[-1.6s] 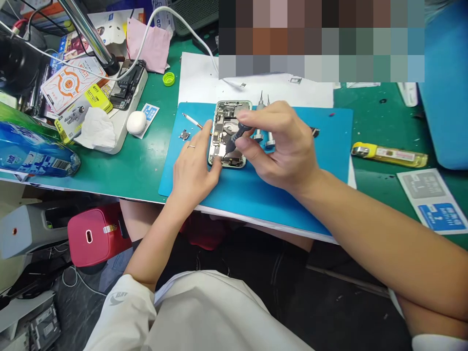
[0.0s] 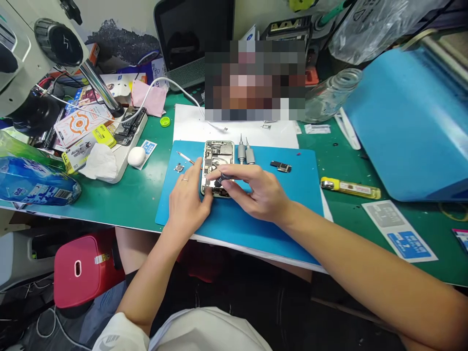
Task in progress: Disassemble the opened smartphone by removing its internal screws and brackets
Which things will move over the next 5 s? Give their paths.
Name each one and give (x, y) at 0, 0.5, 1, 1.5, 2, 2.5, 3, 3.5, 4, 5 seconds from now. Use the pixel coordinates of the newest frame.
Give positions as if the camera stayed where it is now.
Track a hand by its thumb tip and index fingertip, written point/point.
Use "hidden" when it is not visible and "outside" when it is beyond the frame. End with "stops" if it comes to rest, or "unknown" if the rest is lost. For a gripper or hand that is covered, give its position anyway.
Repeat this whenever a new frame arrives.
dark precision screwdriver: (221, 179) (221, 176) (221, 176) (230, 172) (225, 174) (226, 173) (226, 172) (227, 172) (228, 171) (238, 162)
left hand: (205, 186)/(202, 158) (204, 187)/(201, 157) (205, 186)/(203, 157) (200, 190)/(202, 157) (202, 187)/(203, 157) (200, 185)/(204, 155) (204, 183)/(205, 154) (205, 183)/(204, 154) (203, 186)/(203, 155) (207, 187)/(199, 146)
right hand: (223, 186)/(216, 170) (219, 185)/(215, 166) (217, 186)/(214, 170) (224, 183)/(232, 160) (221, 184)/(226, 163) (221, 181)/(226, 162) (218, 185)/(225, 161) (221, 183)/(224, 162) (221, 182)/(225, 161) (235, 171)/(250, 143)

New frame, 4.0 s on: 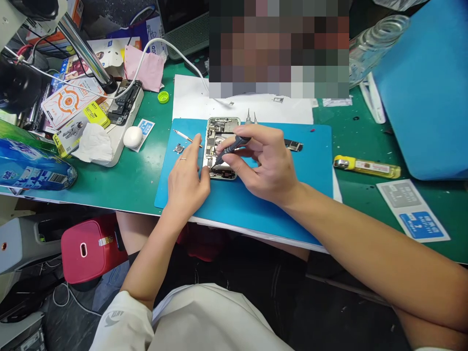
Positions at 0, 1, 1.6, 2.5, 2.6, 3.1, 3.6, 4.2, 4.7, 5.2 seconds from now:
dark precision screwdriver: (231, 148) (243, 137) (245, 135) (238, 139) (238, 139) (238, 138) (239, 138) (239, 139) (241, 138) (231, 129)
lit cigarette: (184, 136) (180, 132) (180, 132) (182, 133) (182, 133) (183, 132) (183, 133) (184, 133) (179, 134) (173, 137)
left hand: (203, 167)/(203, 133) (207, 168)/(199, 121) (206, 166)/(201, 125) (206, 167)/(205, 127) (205, 167)/(205, 127) (207, 167)/(205, 127) (207, 167)/(206, 127) (207, 168)/(206, 128) (208, 171)/(200, 127) (198, 169)/(190, 131)
right hand: (223, 161)/(228, 136) (239, 147)/(258, 113) (240, 144)/(259, 113) (232, 148)/(249, 118) (232, 149)/(249, 118) (232, 149)/(250, 119) (232, 149)/(250, 119) (233, 149)/(252, 118) (235, 148)/(253, 119) (222, 148)/(238, 107)

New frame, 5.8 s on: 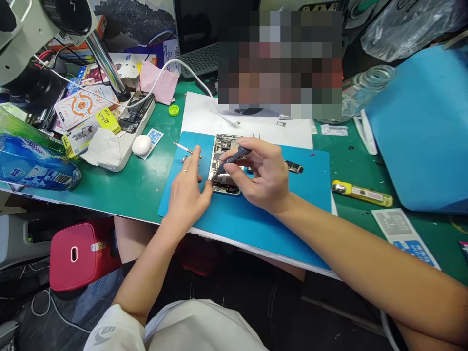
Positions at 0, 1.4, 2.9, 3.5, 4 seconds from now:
dark precision screwdriver: (230, 160) (222, 168) (218, 170) (215, 174) (223, 170)
lit cigarette: (184, 148) (185, 148) (184, 149) (183, 148) (141, 183)
left hand: (205, 181)/(202, 145) (208, 181)/(201, 144) (205, 182)/(199, 145) (205, 182)/(200, 147) (166, 207)/(158, 185)
right hand: (224, 168)/(233, 146) (217, 179)/(215, 159) (219, 172)/(213, 159) (215, 177)/(208, 164) (218, 173)/(214, 156)

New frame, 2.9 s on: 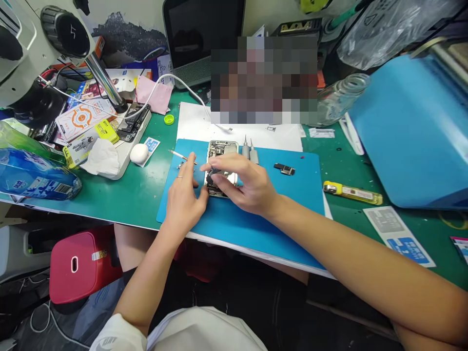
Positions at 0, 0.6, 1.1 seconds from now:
lit cigarette: (180, 156) (179, 156) (140, 190)
left hand: (202, 187)/(194, 152) (202, 188)/(195, 154) (164, 213)/(155, 192)

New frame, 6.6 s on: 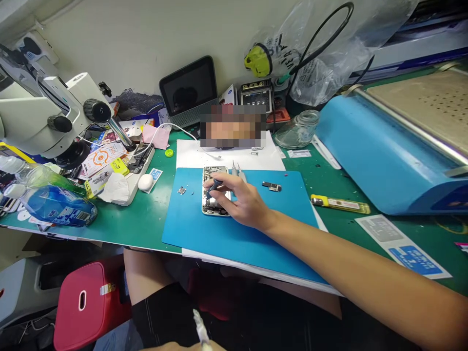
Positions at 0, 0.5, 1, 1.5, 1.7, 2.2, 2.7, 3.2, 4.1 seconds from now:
lit cigarette: hidden (155, 240) (169, 182) (172, 185) (172, 184) (174, 184) stops
right hand: (212, 195)/(209, 177) (213, 193)/(210, 176) (215, 191)/(216, 170) (213, 191)/(214, 167) (213, 191)/(213, 166) (211, 193)/(211, 170) stops

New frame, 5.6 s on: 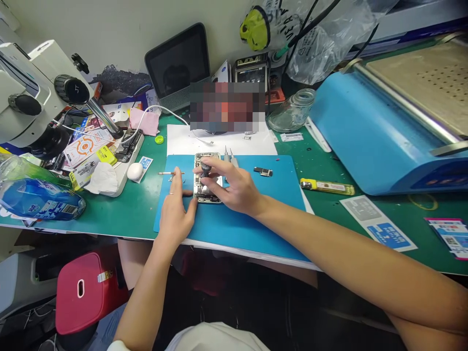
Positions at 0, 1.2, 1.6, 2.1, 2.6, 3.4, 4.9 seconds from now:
dark precision screwdriver: (205, 171) (205, 171) (205, 172) (206, 175) (217, 167) (251, 161) (239, 165)
silver precision screwdriver: (234, 159) (234, 159) (234, 159) (234, 159) (234, 159) (234, 159) (259, 165)
right hand: (202, 182)/(199, 161) (202, 182)/(201, 161) (204, 181)/(201, 161) (203, 183)/(198, 165) (209, 176)/(208, 149) (255, 169)/(241, 172) (278, 148)/(267, 151)

